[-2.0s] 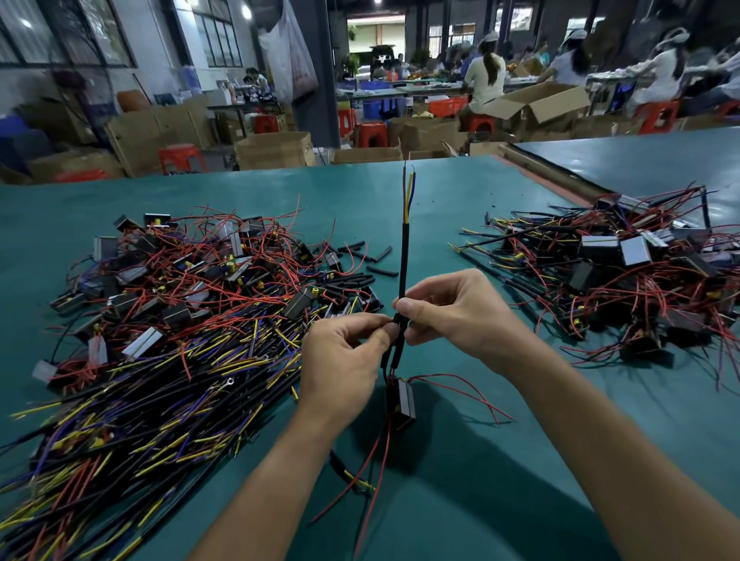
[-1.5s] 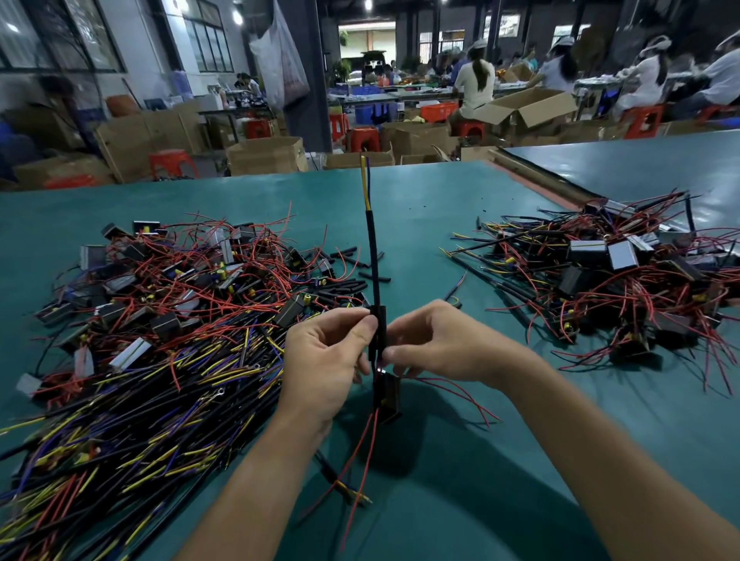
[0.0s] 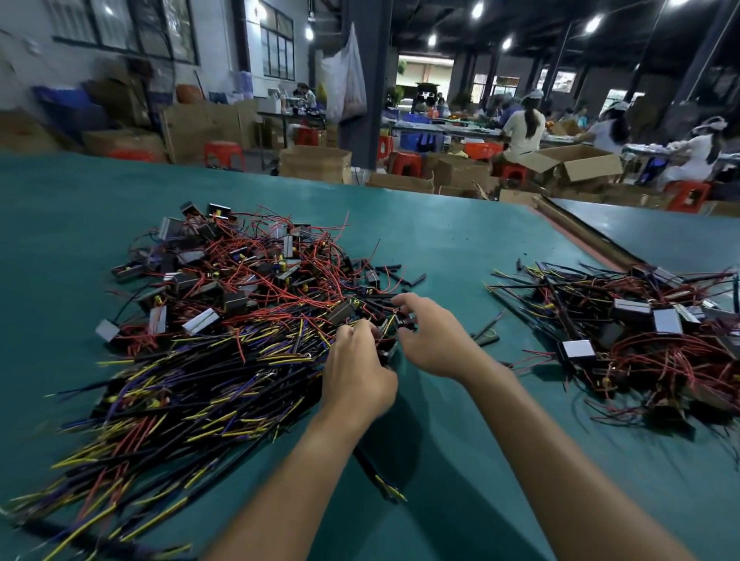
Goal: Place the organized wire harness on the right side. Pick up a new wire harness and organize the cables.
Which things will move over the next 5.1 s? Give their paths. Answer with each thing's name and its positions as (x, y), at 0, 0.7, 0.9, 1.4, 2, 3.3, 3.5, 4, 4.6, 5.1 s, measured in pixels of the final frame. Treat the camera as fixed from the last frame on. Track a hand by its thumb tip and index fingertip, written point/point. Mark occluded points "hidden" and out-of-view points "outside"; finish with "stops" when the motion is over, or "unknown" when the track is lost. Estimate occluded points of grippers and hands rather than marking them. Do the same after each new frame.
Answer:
small circuit board with red and black wires: hidden (382, 330) (385, 331) (398, 317) (455, 310) (454, 368) (459, 365) (445, 396) (434, 398) (437, 390)
left hand: (382, 361)/(378, 334) (352, 341)/(362, 325) (359, 333)/(357, 320) (358, 328)/(363, 328) (355, 314)/(362, 311) (476, 399)/(465, 368) (465, 376)/(459, 371) (420, 317)/(429, 338) (421, 324)/(419, 344) (401, 315)/(407, 321)
right hand: (401, 328)/(391, 302) (409, 341)/(401, 324) (408, 343)/(398, 333) (431, 299)/(429, 291) (493, 261)/(503, 257) (443, 304)/(449, 321) (444, 304)/(449, 323) (431, 329)/(433, 337) (383, 279)/(374, 278) (390, 301)/(384, 300)

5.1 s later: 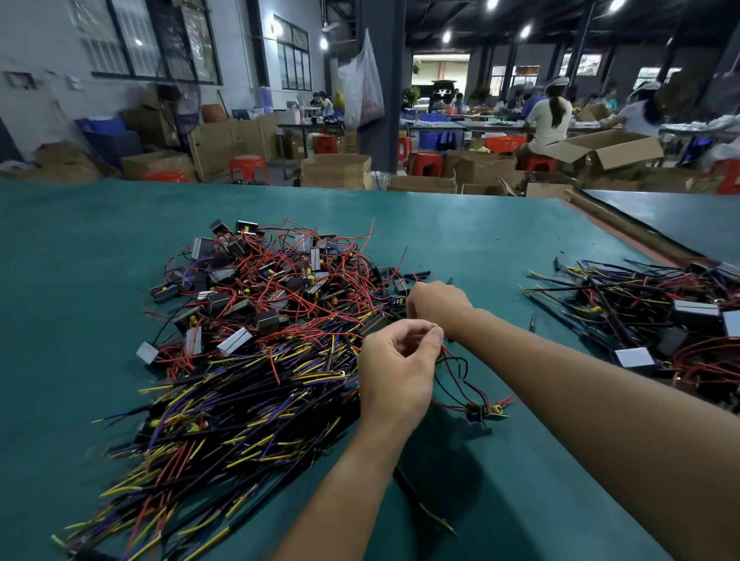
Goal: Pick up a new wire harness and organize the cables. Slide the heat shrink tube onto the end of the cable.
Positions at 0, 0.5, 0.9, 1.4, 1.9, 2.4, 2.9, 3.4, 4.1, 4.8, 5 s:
small circuit board with red and black wires: (482, 409) (490, 414) (498, 416) (495, 414) (500, 432) (492, 434) (487, 432) stops
black heat shrink tube: hidden (476, 280) (489, 334) (487, 330) (488, 325) (498, 316) (509, 303) (507, 316) (517, 309) (518, 309) (505, 319)
left hand: (438, 329)/(445, 335) (458, 339)/(457, 343) (472, 341)/(464, 355) (458, 340)/(462, 350) (469, 350)/(480, 349) (474, 351)/(475, 354) (476, 349)/(484, 350) (476, 349)/(486, 349) (474, 351)/(481, 352) (471, 344)/(473, 350) (475, 346)/(482, 350)
right hand: (422, 312)/(416, 310) (469, 297)/(468, 303) (486, 367)/(493, 363) (477, 356)/(493, 350) (478, 353)/(485, 347) (490, 344)/(489, 338) (500, 317)/(497, 317) (497, 325)/(496, 327) (502, 317)/(506, 322) (505, 316)/(509, 321) (494, 325)/(497, 331)

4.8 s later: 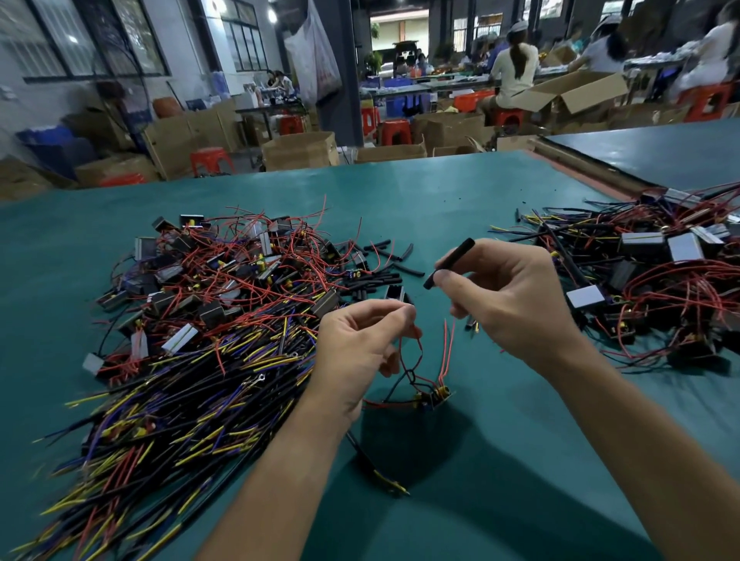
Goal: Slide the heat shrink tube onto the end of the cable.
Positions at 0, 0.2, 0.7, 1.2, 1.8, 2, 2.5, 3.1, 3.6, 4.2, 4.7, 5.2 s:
black heat shrink tube: (449, 264) (438, 276) (441, 274) (442, 282) (432, 297) (432, 307) (450, 284) (448, 290) (450, 280) (439, 286) (440, 308) (438, 316)
left hand: (411, 307)/(413, 312) (414, 308)/(420, 311) (414, 310)/(418, 315) (438, 338)/(431, 333) (438, 343)/(445, 353) (437, 344)/(446, 357) (432, 336)/(437, 346) (424, 333)/(430, 334) (436, 352)/(435, 348) (435, 341)/(437, 353) (434, 342)/(434, 351) (442, 358)/(426, 333)
right hand: (437, 273)/(440, 277) (429, 284)/(431, 289) (430, 285)/(432, 288) (434, 290)/(435, 299) (425, 307)/(426, 319) (427, 319)/(426, 333) (439, 295)/(448, 312) (431, 301)/(437, 313) (436, 294)/(445, 307) (425, 300)/(434, 313) (425, 298)/(430, 303) (419, 320)/(430, 298)

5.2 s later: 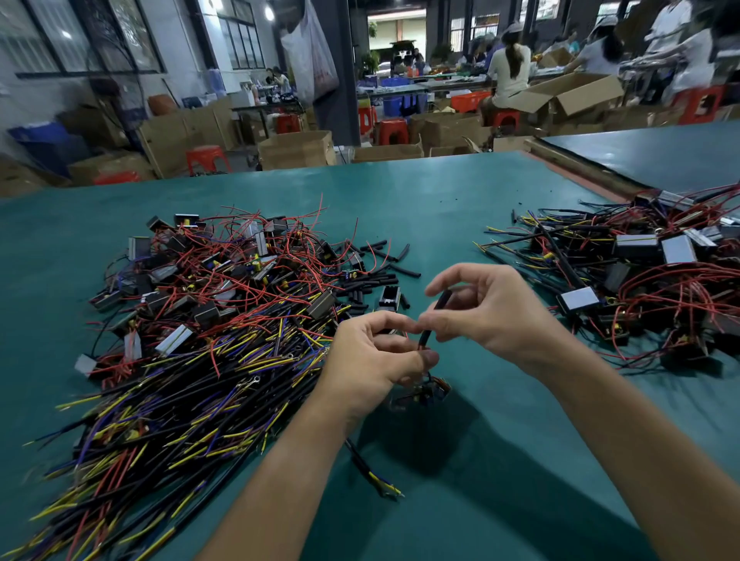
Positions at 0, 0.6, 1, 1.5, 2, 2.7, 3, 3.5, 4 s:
small circuit board with red and black wires: (429, 390) (428, 387) (432, 388) (426, 382) (429, 386) (426, 380) (432, 382) (445, 393) (442, 387)
black heat shrink tube: (434, 318) (430, 326) (436, 318) (421, 316) (427, 315) (429, 323) (427, 333) (433, 347) (412, 338)
left hand: (438, 360)/(422, 335) (434, 362)/(420, 336) (439, 362)/(426, 336) (429, 352)/(421, 340) (431, 335)/(431, 347) (434, 341)/(431, 346) (439, 350)/(434, 352) (445, 370)/(437, 369) (432, 352)/(416, 362)
right hand: (415, 322)/(425, 300) (413, 333)/(421, 311) (419, 306)/(434, 312) (432, 290)/(431, 299) (425, 305)/(428, 306) (436, 285)/(444, 296) (444, 269)/(446, 283) (429, 289)/(435, 312) (433, 268)/(422, 270)

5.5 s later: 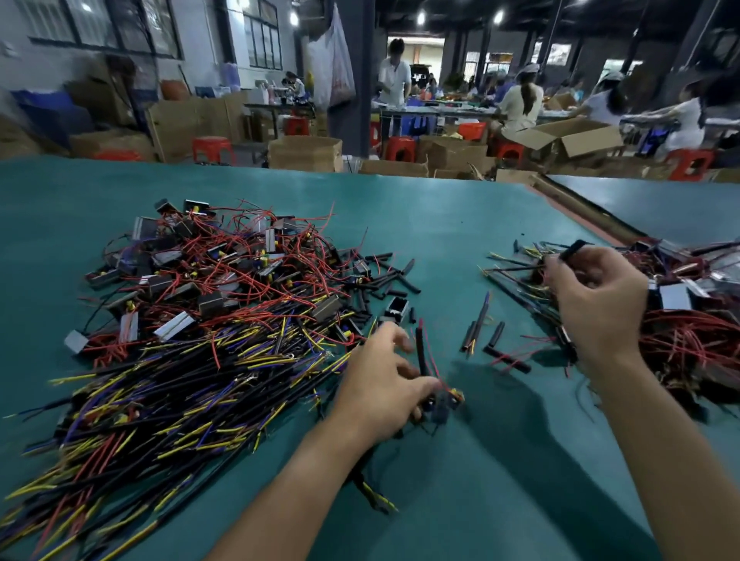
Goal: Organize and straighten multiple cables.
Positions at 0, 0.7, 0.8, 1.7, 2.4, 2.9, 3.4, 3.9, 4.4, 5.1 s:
small circuit board with red and black wires: (444, 400) (459, 394) (459, 394) (427, 381) (440, 381) (439, 395) (433, 390) (432, 392) (435, 405) (435, 412)
black heat shrink tube: (421, 352) (470, 373) (470, 373) hidden hidden hidden hidden hidden hidden hidden
black heat shrink tube: (569, 253) (470, 309) (469, 311) (474, 311) (482, 311) (480, 313) (472, 297) (455, 300) (456, 304) (463, 317)
left hand: (438, 382)/(414, 357) (469, 485)/(467, 360) (459, 472)/(475, 371) (435, 368)/(429, 384) (431, 328)/(414, 280) (443, 341)/(454, 348) (426, 336)/(442, 331) (430, 336)/(447, 344) (438, 338)/(446, 358) (432, 341)/(434, 370)
right hand: (549, 258)/(555, 261) (459, 295)/(460, 316) (458, 296)/(461, 318) (453, 305)/(464, 334) (434, 321)/(444, 337) (432, 320)/(437, 337) (463, 276)/(458, 304) (444, 299)/(443, 311) (444, 314)/(432, 328) (433, 325)/(447, 341)

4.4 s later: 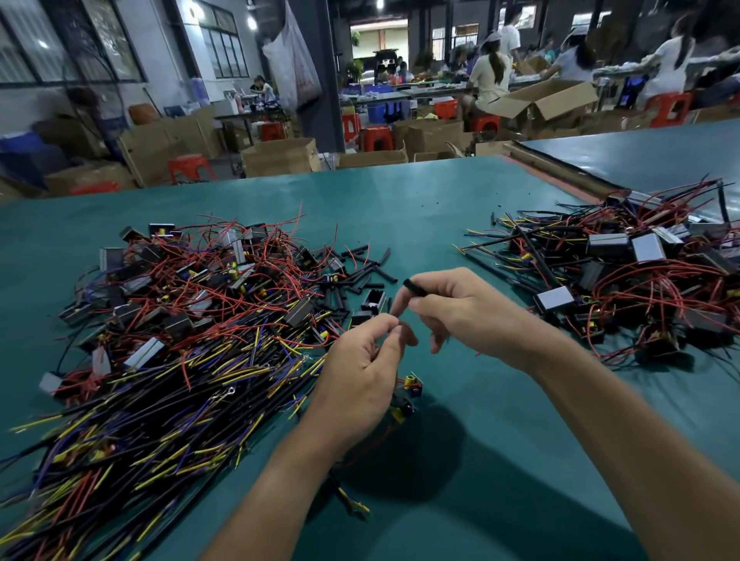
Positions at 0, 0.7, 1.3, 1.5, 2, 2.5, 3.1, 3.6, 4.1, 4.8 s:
small circuit board with red and black wires: (406, 397) (408, 403) (408, 398) (407, 392) (411, 396) (411, 401) (411, 400) (415, 391) stops
black heat shrink tube: (417, 290) (426, 302) (427, 298) (417, 285) (412, 283) (416, 281) (416, 276) (406, 300) (407, 310) (416, 314)
left hand: (403, 328)/(415, 346) (399, 331)/(405, 361) (391, 327)/(408, 336) (396, 324)/(409, 333) (390, 323)/(408, 319) (392, 326)/(414, 330) (392, 325)/(414, 333) (406, 338)/(398, 330) (405, 334)/(403, 335) (418, 368)/(409, 349)
right hand: (408, 302)/(395, 319) (397, 315)/(412, 330) (420, 283)/(416, 313) (413, 286)/(410, 295) (419, 260)/(421, 271) (418, 260)/(422, 271) (421, 257)/(425, 267) (405, 282)/(410, 289) (397, 311)/(404, 313) (408, 307)/(416, 316)

